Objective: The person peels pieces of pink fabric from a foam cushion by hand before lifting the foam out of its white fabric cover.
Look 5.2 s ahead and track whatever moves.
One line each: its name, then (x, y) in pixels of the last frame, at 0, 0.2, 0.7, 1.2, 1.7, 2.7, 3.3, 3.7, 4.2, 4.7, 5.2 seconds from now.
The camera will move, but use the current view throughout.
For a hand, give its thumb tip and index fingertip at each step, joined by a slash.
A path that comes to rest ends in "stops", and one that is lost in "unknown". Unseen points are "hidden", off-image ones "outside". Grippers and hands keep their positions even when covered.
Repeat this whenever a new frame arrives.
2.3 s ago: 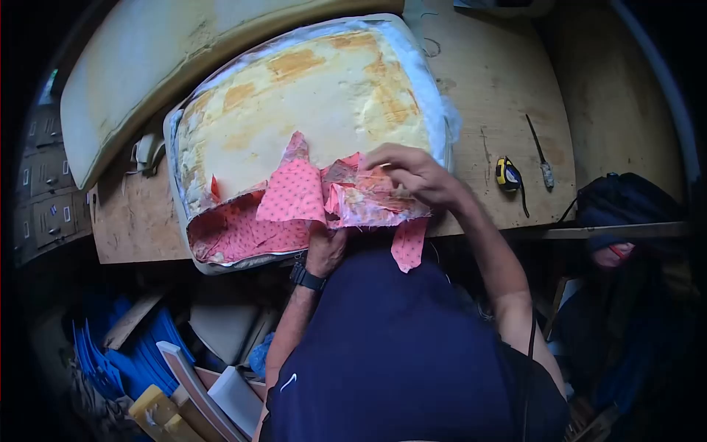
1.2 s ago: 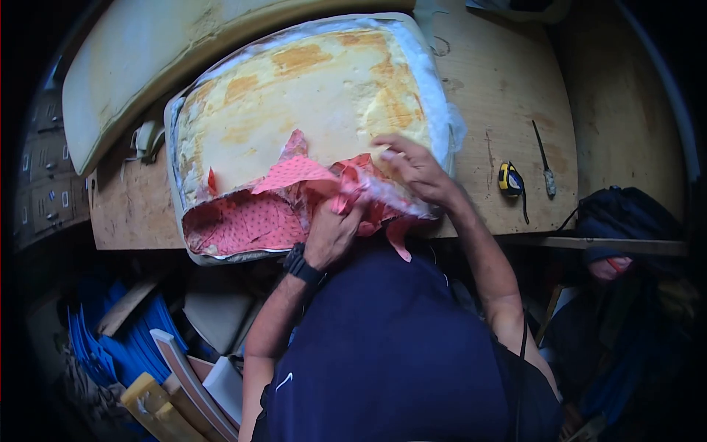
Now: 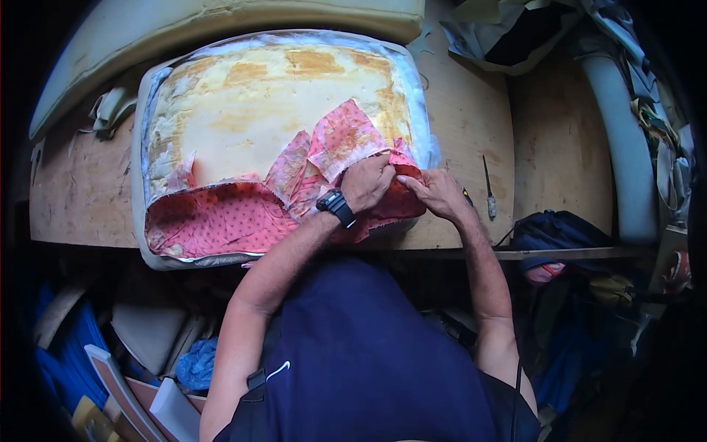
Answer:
torn pink patterned fabric piece: (353, 149) (350, 146) (342, 152) (333, 154) (342, 153) (350, 157) (399, 224) (362, 286) (349, 268) (344, 278) (343, 264)
stained pink fabric flap: (289, 171) (289, 171) (289, 171) (289, 171) (289, 171) (289, 171) (289, 171) (289, 171) (289, 171) (285, 169) (168, 122)
left hand: (391, 168)/(385, 170) (390, 160)/(387, 158) (381, 155)/(368, 135) (354, 160)/(346, 154) (378, 151)/(374, 137) (387, 146)/(378, 134) (392, 128)/(375, 123) (349, 268)/(324, 263) (332, 296)/(312, 287) (306, 211)/(283, 200) (158, 134)/(156, 123)
right hand: (402, 181)/(416, 187) (406, 180)/(412, 199) (408, 188)/(413, 201) (413, 182)/(423, 197) (394, 170)/(405, 181) (404, 181)/(401, 193) (474, 231)/(472, 226) (437, 295)/(424, 293) (398, 259)/(392, 253) (364, 258)/(364, 254) (367, 261)/(366, 260)

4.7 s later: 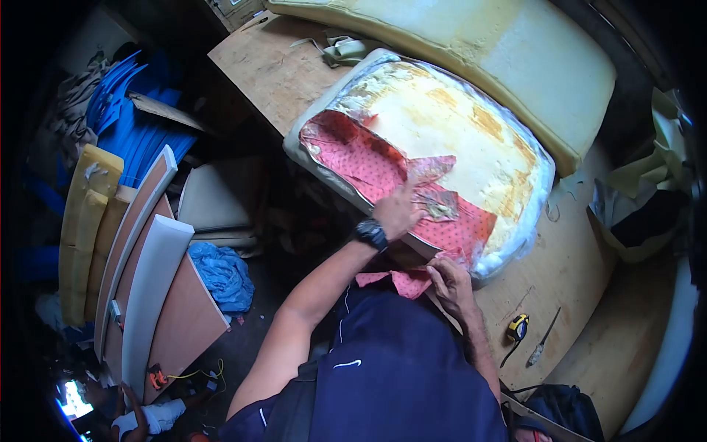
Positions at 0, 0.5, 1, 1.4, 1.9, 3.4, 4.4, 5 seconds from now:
pink dotted fabric strip: (381, 182) (381, 182) (405, 203) (405, 202) (394, 201) (388, 199) (382, 197) (382, 202)
stained pink fabric flap: (429, 182) (384, 91) (375, 75) stops
left hand: (422, 210)/(414, 192) (386, 83)/(388, 78) (477, 254)/(464, 251) (470, 250)/(465, 257) (463, 253)/(443, 267) (445, 256)/(429, 271) (455, 219)/(437, 226) (436, 245)/(424, 260)
right hand: (431, 269)/(433, 268) (429, 278)/(428, 279) (432, 268)/(429, 270) (438, 292)/(437, 290) (486, 243)/(497, 232) (465, 224)/(495, 217) (457, 229)/(491, 216) (445, 204)/(465, 181)

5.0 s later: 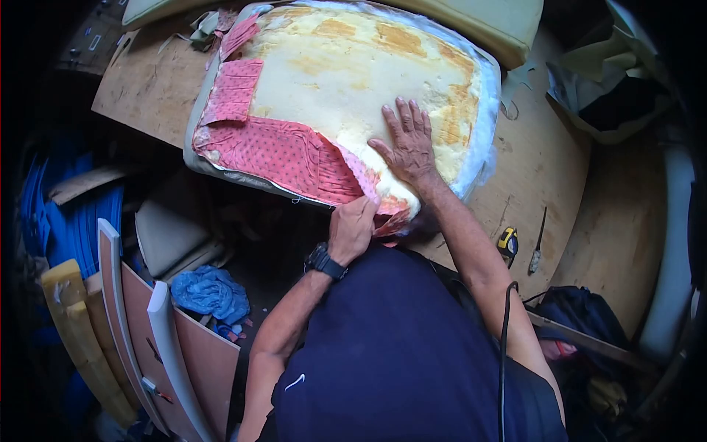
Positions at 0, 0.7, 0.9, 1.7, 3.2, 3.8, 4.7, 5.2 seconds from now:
pink dotted fabric strip: (304, 166) (301, 166) (300, 162) (283, 156) (285, 160) (308, 166) (324, 165) (321, 164)
left hand: (376, 199)/(371, 219) (356, 155)/(353, 179) (354, 161)/(353, 183) (321, 150)/(323, 168) (327, 190)/(335, 206) (360, 183)/(357, 190) (400, 218)/(399, 208) (398, 218)/(404, 213)
right hand: (371, 142)/(386, 107) (367, 143)/(364, 118) (349, 145)/(346, 118) (340, 165)/(336, 123) (320, 153)/(307, 142) (413, 164)/(412, 171) (432, 183)/(435, 172) (407, 169)/(431, 144)

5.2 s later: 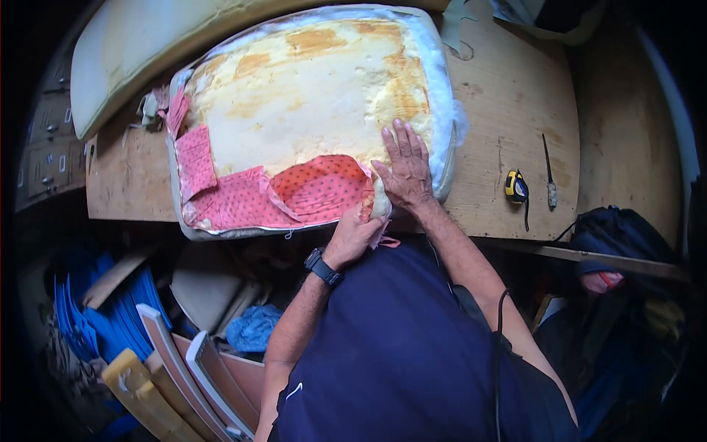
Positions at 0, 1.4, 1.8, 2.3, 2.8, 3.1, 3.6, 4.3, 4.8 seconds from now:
pink dotted fabric strip: (289, 197) (265, 195) (260, 198) (257, 196) (256, 199) (263, 199) (274, 194) stops
left hand: (382, 216)/(387, 208) (275, 202)/(277, 187) (288, 214)/(289, 195) (248, 217)/(235, 210) (334, 212)/(333, 213) (336, 208)/(335, 207) (339, 204)/(339, 198) (336, 197)/(336, 195) (337, 213)/(342, 197)
right hand: (374, 164)/(386, 129) (361, 165)/(371, 140) (339, 208)/(338, 192) (336, 209)/(334, 190) (336, 203)/(331, 185) (346, 201)/(339, 189) (350, 200)/(348, 191) (344, 193)/(344, 178) (349, 174)/(352, 170)

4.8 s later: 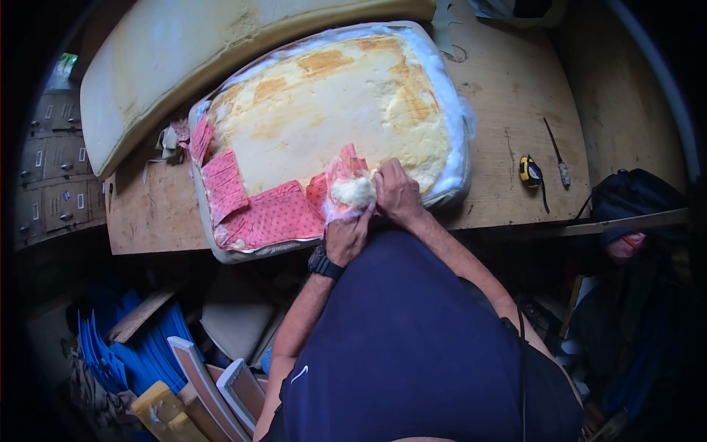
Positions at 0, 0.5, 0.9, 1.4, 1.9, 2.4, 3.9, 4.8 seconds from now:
pink dotted fabric strip: (304, 204) (308, 205) (306, 205) (304, 207) (297, 209) (300, 210) (298, 210) (277, 212)
left hand: (370, 214)/(373, 200) (371, 213)/(370, 198) (370, 208)/(363, 198) (359, 207)/(353, 195) (355, 212)/(354, 210) (360, 219)/(355, 210) (366, 208)/(365, 209) (318, 205)/(326, 212)
right hand: (376, 177)/(379, 174) (376, 193)/(372, 174) (375, 189)/(378, 183) (372, 188)/(379, 182) (382, 193)/(377, 190) (379, 196)/(380, 191) (377, 178)/(376, 155) (371, 182)/(374, 163)

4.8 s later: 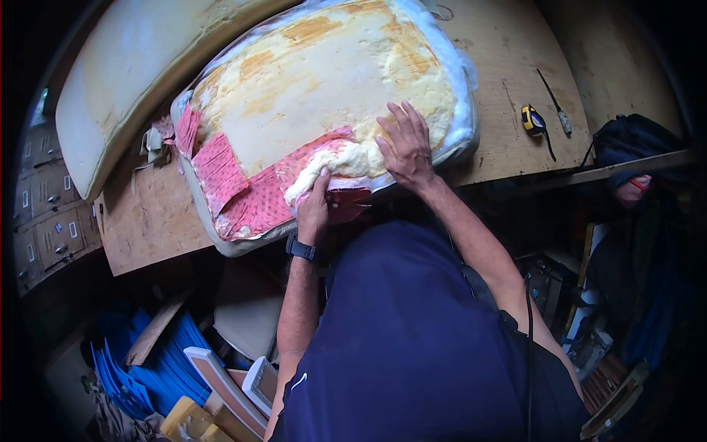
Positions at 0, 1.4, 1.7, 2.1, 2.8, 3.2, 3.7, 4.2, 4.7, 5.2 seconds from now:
left hand: (327, 173)/(334, 180) (328, 177)/(337, 176) (358, 179)/(351, 182) (365, 182)/(356, 189) (340, 157)/(352, 180) (352, 169)/(368, 186) (358, 178)/(368, 179) (358, 185)/(361, 195) (347, 192)/(358, 204) (365, 201)/(374, 210)
right hand: (381, 139)/(382, 119) (376, 156)/(375, 142) (374, 156)/(365, 143) (385, 161)/(373, 155) (378, 159)/(362, 158) (332, 168)/(305, 132) (336, 175)/(299, 132) (336, 178)/(300, 137) (333, 180)/(321, 165) (330, 177)/(317, 162)

